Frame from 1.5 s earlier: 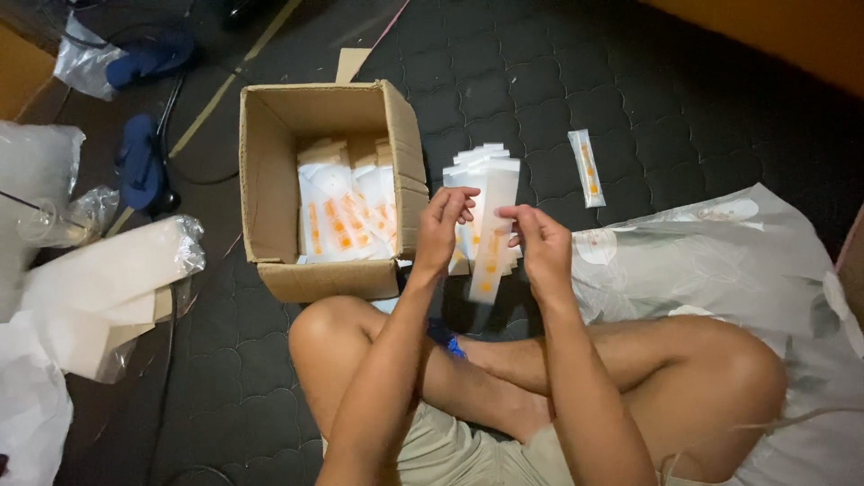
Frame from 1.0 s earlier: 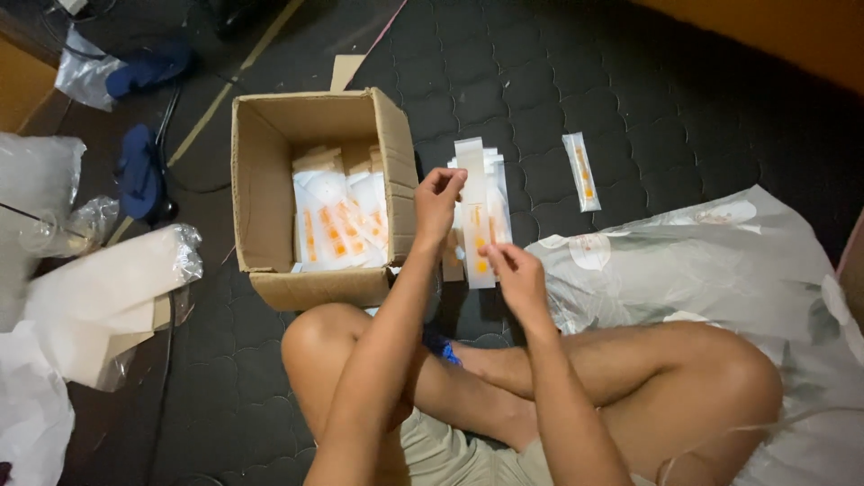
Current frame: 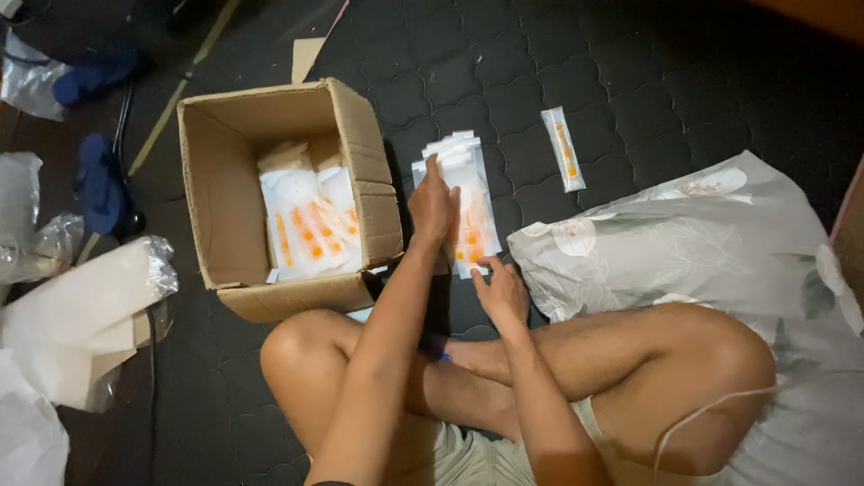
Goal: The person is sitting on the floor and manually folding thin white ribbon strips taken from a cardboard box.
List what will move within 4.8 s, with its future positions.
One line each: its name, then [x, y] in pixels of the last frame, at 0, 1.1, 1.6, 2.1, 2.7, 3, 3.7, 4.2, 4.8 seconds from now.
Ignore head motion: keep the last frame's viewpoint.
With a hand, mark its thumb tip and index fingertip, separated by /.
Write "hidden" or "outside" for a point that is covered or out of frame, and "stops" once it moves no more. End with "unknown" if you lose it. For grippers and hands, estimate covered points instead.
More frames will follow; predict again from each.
translucent white strip with orange print: [470, 213] [451, 217] [451, 217] hidden hidden hidden hidden hidden hidden
translucent white strip with orange print: hidden hidden [280, 181] [338, 214] [395, 233] [425, 224] [449, 199] [449, 205] [458, 202]
left hand: [453, 191]/[434, 159] [299, 192]/[295, 179] [288, 191]/[292, 179] [322, 217]/[324, 207] [378, 235]/[371, 225] [375, 225]/[376, 217] [380, 206]/[378, 206] [381, 209]/[383, 206] [393, 209]/[394, 204]
right hand: [476, 271]/[480, 266] [339, 193]/[346, 189] [297, 200]/[302, 199] [334, 225]/[348, 221] [394, 247]/[400, 241] [445, 224]/[447, 219] [511, 192]/[511, 180] [520, 197]/[518, 185] [520, 188]/[520, 179]

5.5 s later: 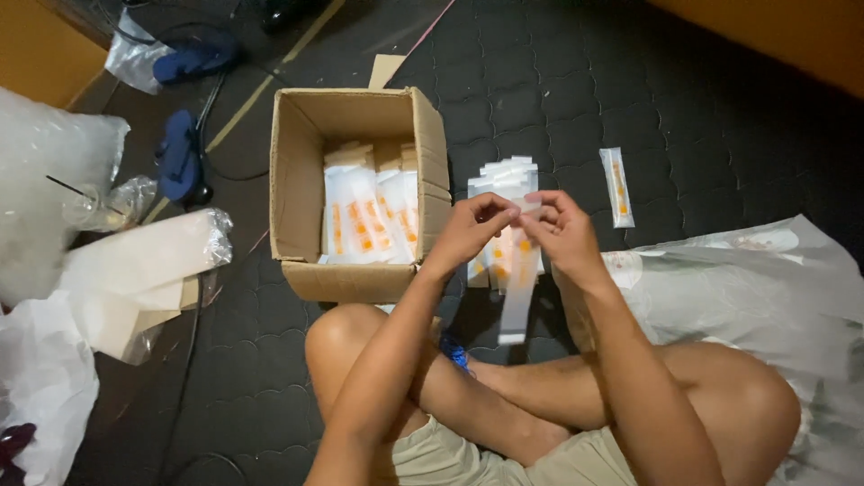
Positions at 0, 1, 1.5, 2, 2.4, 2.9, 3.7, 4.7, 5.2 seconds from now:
translucent white strip with orange print: [520, 274] [501, 262] [500, 261] [494, 235] [548, 233] [555, 236] [538, 227] [553, 254] [512, 260]
left hand: [514, 215]/[517, 210] [498, 197]/[496, 196] [497, 197]/[494, 196] [457, 191]/[456, 187] [481, 238]/[476, 238] [480, 238]/[476, 238] [464, 224]/[460, 221] [503, 293]/[515, 276] [508, 221]/[503, 225]
right hand: [522, 220]/[530, 196] [502, 311]/[498, 293] [499, 308]/[496, 292] [526, 278]/[526, 271] [548, 248]/[555, 247] [552, 236]/[555, 237] [578, 231]/[582, 232] [560, 233]/[568, 225] [509, 262]/[511, 251]

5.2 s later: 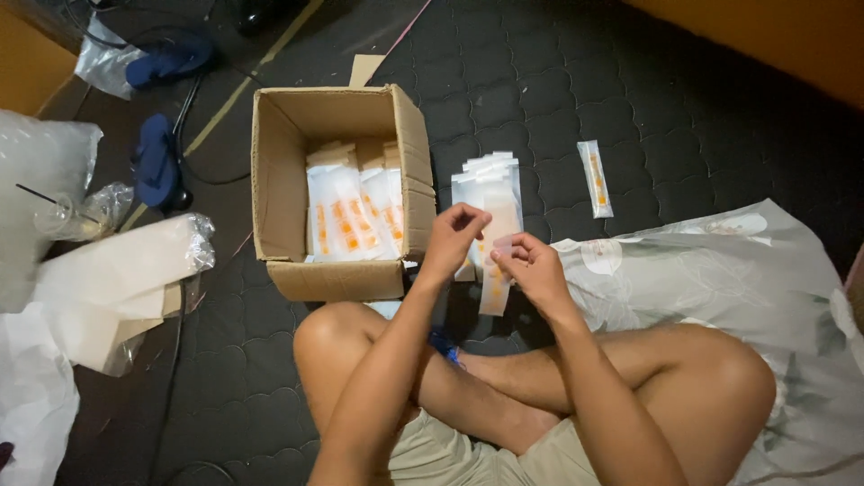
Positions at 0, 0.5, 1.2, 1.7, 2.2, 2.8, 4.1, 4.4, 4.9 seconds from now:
translucent white strip with orange print: [498, 254] [480, 229] [477, 230] [509, 252] [507, 251] [476, 241] [496, 223] [547, 227] [529, 228]
left hand: [492, 216]/[488, 220] [470, 180]/[469, 182] [467, 182]/[466, 184] [493, 256]/[493, 258] [501, 222]/[501, 220] [470, 183]/[469, 182] [434, 200]/[436, 203] [481, 238]/[483, 240] [458, 233]/[466, 237]
right hand: [495, 256]/[497, 245] [486, 297]/[488, 285] [486, 297]/[487, 287] [510, 258]/[512, 252] [507, 235]/[496, 233] [488, 283]/[482, 288] [536, 253]/[562, 223] [538, 230]/[541, 231] [541, 228]/[547, 230]

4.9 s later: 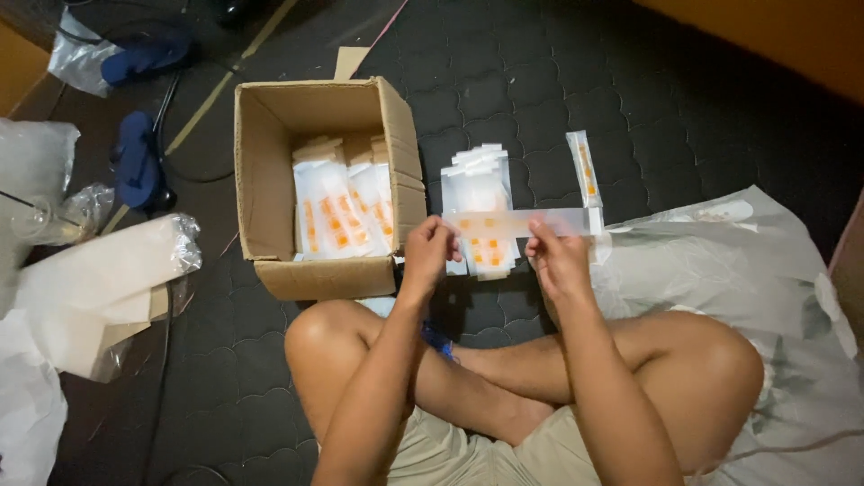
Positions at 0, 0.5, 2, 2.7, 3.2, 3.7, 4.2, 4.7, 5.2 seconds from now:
translucent white strip with orange print: [521, 224] [518, 215] [514, 258] [485, 237] [481, 232] [478, 222] [519, 222] [502, 219] [492, 215]
left hand: [450, 230]/[457, 234] [443, 220]/[453, 219] [488, 235]/[491, 224] [473, 182]/[471, 183] [472, 178]/[472, 179] [458, 175]/[458, 177] [459, 220]/[458, 222] [446, 222]/[442, 222] [438, 217]/[433, 217]
right hand: [533, 224]/[539, 225] [562, 216]/[569, 219] [522, 227]/[526, 222] [486, 279]/[489, 269] [484, 300]/[481, 294] [496, 292]/[495, 285] [547, 233]/[548, 235] [544, 221]/[552, 223] [559, 221]/[564, 221]

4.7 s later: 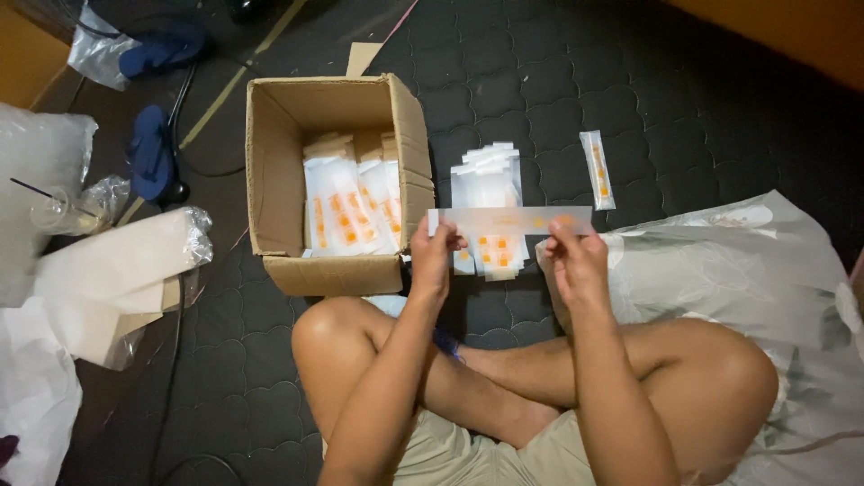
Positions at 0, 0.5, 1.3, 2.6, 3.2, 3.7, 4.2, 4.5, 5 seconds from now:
translucent white strip with orange print: [510, 221] [499, 218] [532, 250] [487, 250] [489, 246] [502, 249] [517, 246] [500, 246] [483, 249]
left hand: [453, 224]/[449, 224] [445, 219]/[440, 218] [478, 291]/[485, 235] [478, 189]/[478, 186] [475, 188]/[472, 180] [488, 219]/[483, 207] [499, 223]/[508, 215] [502, 212]/[499, 211] [487, 198]/[483, 197]
right hand: [553, 224]/[561, 226] [568, 224]/[574, 224] [580, 214]/[590, 214] [503, 295]/[502, 276] [502, 291]/[500, 286] [511, 266]/[516, 267] [533, 233]/[517, 230] [516, 243]/[503, 240] [498, 304]/[486, 308]

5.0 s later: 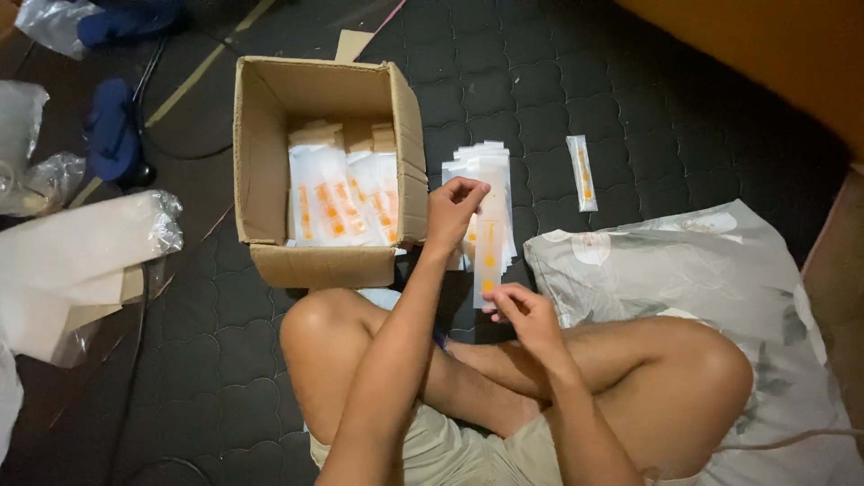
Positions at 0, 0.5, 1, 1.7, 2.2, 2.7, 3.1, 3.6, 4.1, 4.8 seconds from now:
translucent white strip with orange print: [489, 238] [489, 231] [494, 220] [508, 221] [508, 221] [508, 221] [508, 221] hidden hidden hidden
translucent white strip with orange print: hidden hidden hidden hidden hidden [371, 215] [364, 168] [440, 210] [480, 229] [491, 213]
left hand: [488, 188]/[484, 188] [483, 188]/[479, 188] [477, 180]/[473, 183] [508, 183]/[500, 177] [347, 187]/[340, 191] [368, 222]/[362, 224] [349, 164]/[344, 171] [403, 196]/[399, 194] [457, 218]/[455, 218] [425, 211]/[423, 209]
right hand: [497, 293]/[484, 297] [493, 291]/[482, 294] [490, 271]/[483, 267] [488, 253]/[491, 240] [363, 208]/[364, 200] [385, 219]/[391, 215] [357, 178]/[360, 168] [456, 218]/[474, 232] [497, 237]/[494, 226] [564, 217]/[565, 205]

